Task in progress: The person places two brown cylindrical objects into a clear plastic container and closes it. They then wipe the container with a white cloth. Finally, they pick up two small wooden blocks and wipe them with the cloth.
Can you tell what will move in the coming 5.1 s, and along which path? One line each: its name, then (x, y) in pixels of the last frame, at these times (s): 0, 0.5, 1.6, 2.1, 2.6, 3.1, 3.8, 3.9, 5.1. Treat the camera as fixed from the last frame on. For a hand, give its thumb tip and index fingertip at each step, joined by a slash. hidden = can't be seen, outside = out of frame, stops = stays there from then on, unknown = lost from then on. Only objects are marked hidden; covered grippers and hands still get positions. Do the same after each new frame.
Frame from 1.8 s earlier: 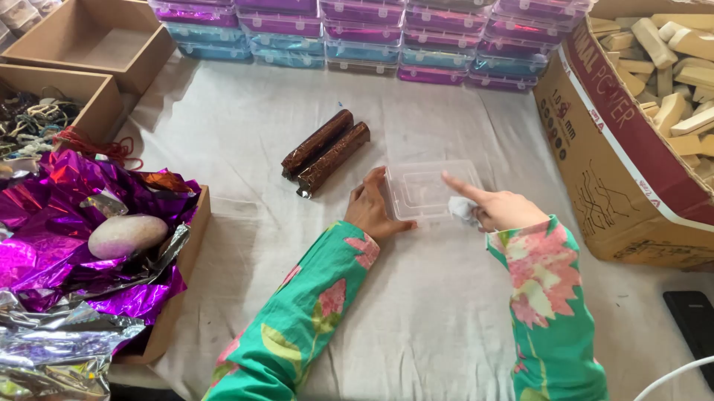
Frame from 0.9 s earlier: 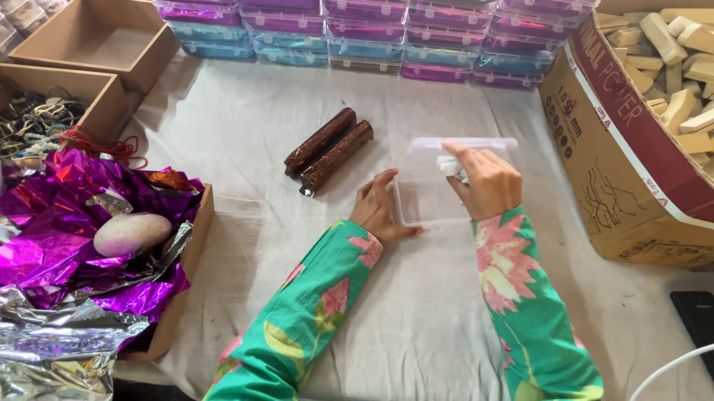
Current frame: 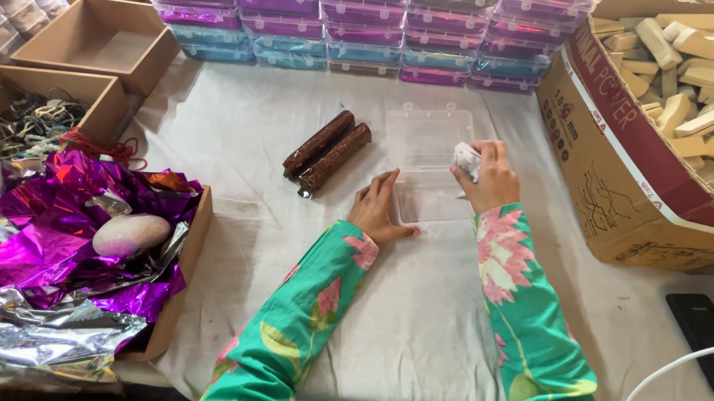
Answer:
white cloth: (466, 160) (414, 189) (415, 187) (413, 183) (415, 192) (439, 181) (448, 179) (449, 180) (426, 189)
right hand: (451, 168)/(474, 148) (416, 207)/(416, 199) (405, 210)/(410, 191) (403, 211)/(405, 189) (404, 215)/(407, 201) (425, 197)/(435, 195) (427, 196)/(436, 185) (431, 191)/(448, 198) (421, 197)/(420, 179)

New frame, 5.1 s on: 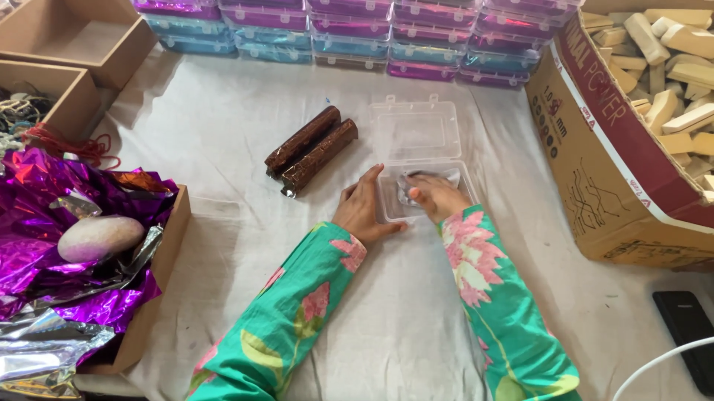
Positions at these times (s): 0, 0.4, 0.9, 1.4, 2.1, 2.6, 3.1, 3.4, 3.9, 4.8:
white cloth: (413, 187) (419, 191) (416, 201) (394, 196) (431, 181) (394, 189) (395, 184) (403, 183) (418, 190) (415, 204)
left hand: (403, 230)/(378, 165) (404, 229)/(376, 165) (405, 230)/(377, 164) (403, 231)/(378, 166) (407, 227)/(379, 164) (404, 229)/(390, 176) (403, 224)/(387, 164) (394, 218)/(383, 168) (385, 224)/(373, 171) (385, 228)/(376, 178)
right hand: (408, 196)/(407, 177) (421, 188)/(416, 180) (414, 187)/(422, 202) (398, 200)/(389, 196) (415, 192)/(428, 187) (390, 204)/(392, 202) (388, 197)/(392, 187) (378, 211)/(388, 190) (400, 211)/(415, 198) (396, 226)/(410, 194)

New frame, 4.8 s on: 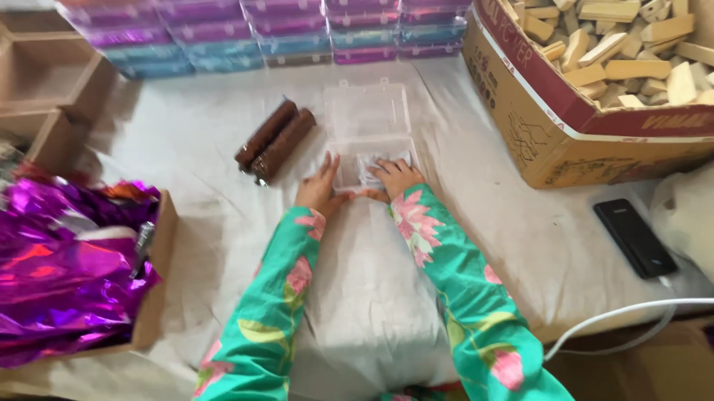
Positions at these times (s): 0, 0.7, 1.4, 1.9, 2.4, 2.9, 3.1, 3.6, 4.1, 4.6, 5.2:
clear plastic hinged container: (373, 146) (346, 154) (356, 151) (351, 151) (350, 151) (353, 151) (352, 150) (353, 147) (345, 107) stops
white cloth: (374, 170) (362, 170) (374, 167) (359, 169) (355, 166) (355, 171) (363, 168) (371, 172) (475, 161) stops
brown foil-wrapped cylinder: (284, 146) (284, 146) (284, 146) (284, 146) (284, 146) (284, 146) (284, 146) (284, 146) (284, 146) (294, 126) (295, 103)
left hand: (352, 197)/(336, 155) (354, 198)/(336, 154) (353, 195)/(334, 153) (354, 198)/(336, 155) (357, 196)/(338, 155) (356, 199)/(340, 159) (355, 200)/(341, 164) (355, 200)/(344, 166) (362, 190)/(347, 151) (298, 132)/(284, 118) (303, 109)/(269, 87)
right hand: (360, 193)/(368, 163) (358, 191)/(368, 166) (362, 181)/(373, 164) (361, 170)/(368, 165) (361, 160)/(360, 159) (358, 171)/(358, 170) (358, 172)/(366, 163) (372, 135)/(377, 150) (424, 132)/(434, 116) (397, 145)/(405, 129) (369, 142)/(375, 128)

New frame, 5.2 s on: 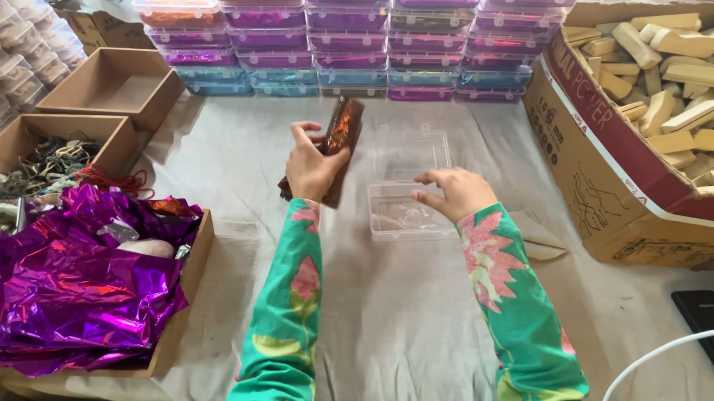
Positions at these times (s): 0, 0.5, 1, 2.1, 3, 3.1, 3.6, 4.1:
brown foil-wrapped cylinder: (340, 148) (393, 150) (402, 146) (415, 217) (408, 222) (409, 222) (408, 221) (398, 220)
left hand: (347, 154)/(316, 129) (393, 153)/(364, 124) (398, 160)/(373, 115) (400, 233)/(402, 205) (382, 241)/(387, 214) (382, 240)/(387, 214) (386, 242)/(389, 216) (358, 208)/(363, 171)
right hand: (412, 196)/(420, 180) (419, 160)/(406, 153) (431, 157)/(404, 159) (424, 227)/(426, 207) (435, 222)/(429, 211) (442, 229)/(435, 220) (410, 225)/(409, 194) (419, 235)/(410, 203)

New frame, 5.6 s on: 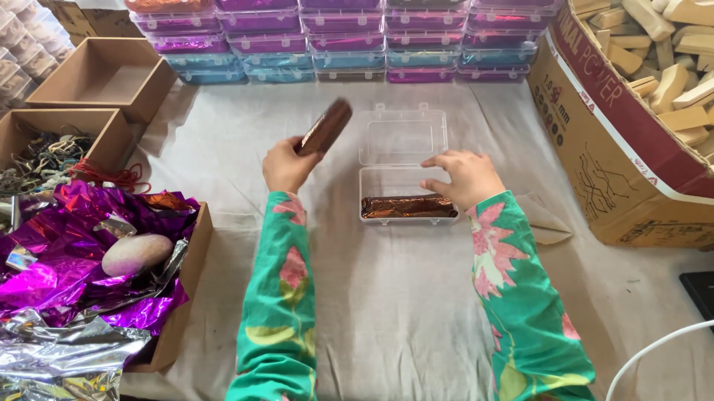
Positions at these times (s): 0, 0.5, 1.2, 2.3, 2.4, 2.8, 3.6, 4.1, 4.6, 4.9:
brown foil-wrapped cylinder: (321, 134) (412, 114) (441, 131) (396, 173) (396, 175) (398, 183) stops
left hand: (318, 154)/(307, 139) (400, 142)/(400, 129) (420, 163)/(435, 153) (386, 188)/(385, 159) (384, 188)/(384, 164) (384, 194)/(378, 173) (367, 184)/(362, 177) (362, 173)/(359, 171) (365, 184)/(362, 179) (375, 191)/(362, 181)
right hand: (422, 186)/(425, 168) (413, 147)/(414, 129) (445, 161)/(423, 141) (410, 194)/(413, 163) (411, 195)/(411, 165) (412, 195)/(408, 169) (447, 174)/(440, 167) (453, 167)/(449, 161) (442, 178)/(436, 170) (443, 195)/(442, 184)

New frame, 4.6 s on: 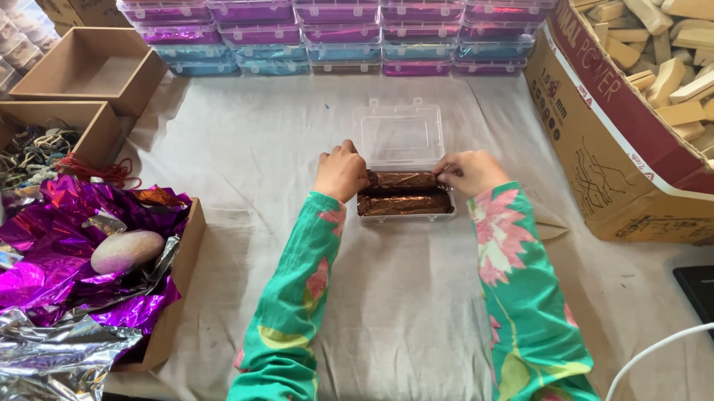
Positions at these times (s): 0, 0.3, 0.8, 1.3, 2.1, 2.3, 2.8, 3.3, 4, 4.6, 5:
clear plastic hinged container: (403, 172) (403, 172) (403, 172) (402, 173) (405, 199) (409, 199) (410, 191) (400, 188) (402, 187) stops
white cloth: (550, 225) (550, 225) (550, 225) (550, 225) (550, 225) (550, 225) (550, 225) (550, 225) (516, 218) (502, 209) (495, 220)
left hand: (364, 183)/(361, 178) (375, 190)/(361, 180) (368, 192)/(360, 179) (373, 159)/(349, 126) (398, 208)/(395, 161) (401, 210)/(398, 162) (405, 203)/(391, 157) (408, 195)/(389, 151) stops
right hand: (442, 178)/(436, 169) (443, 195)/(442, 184) (440, 192)/(437, 181) (442, 169)/(446, 136) (430, 192)/(424, 170) (428, 191)/(416, 176) (439, 153)/(438, 142) (417, 167)/(425, 135) (528, 215)/(521, 189) (515, 197)/(513, 185) (505, 206)/(499, 195)

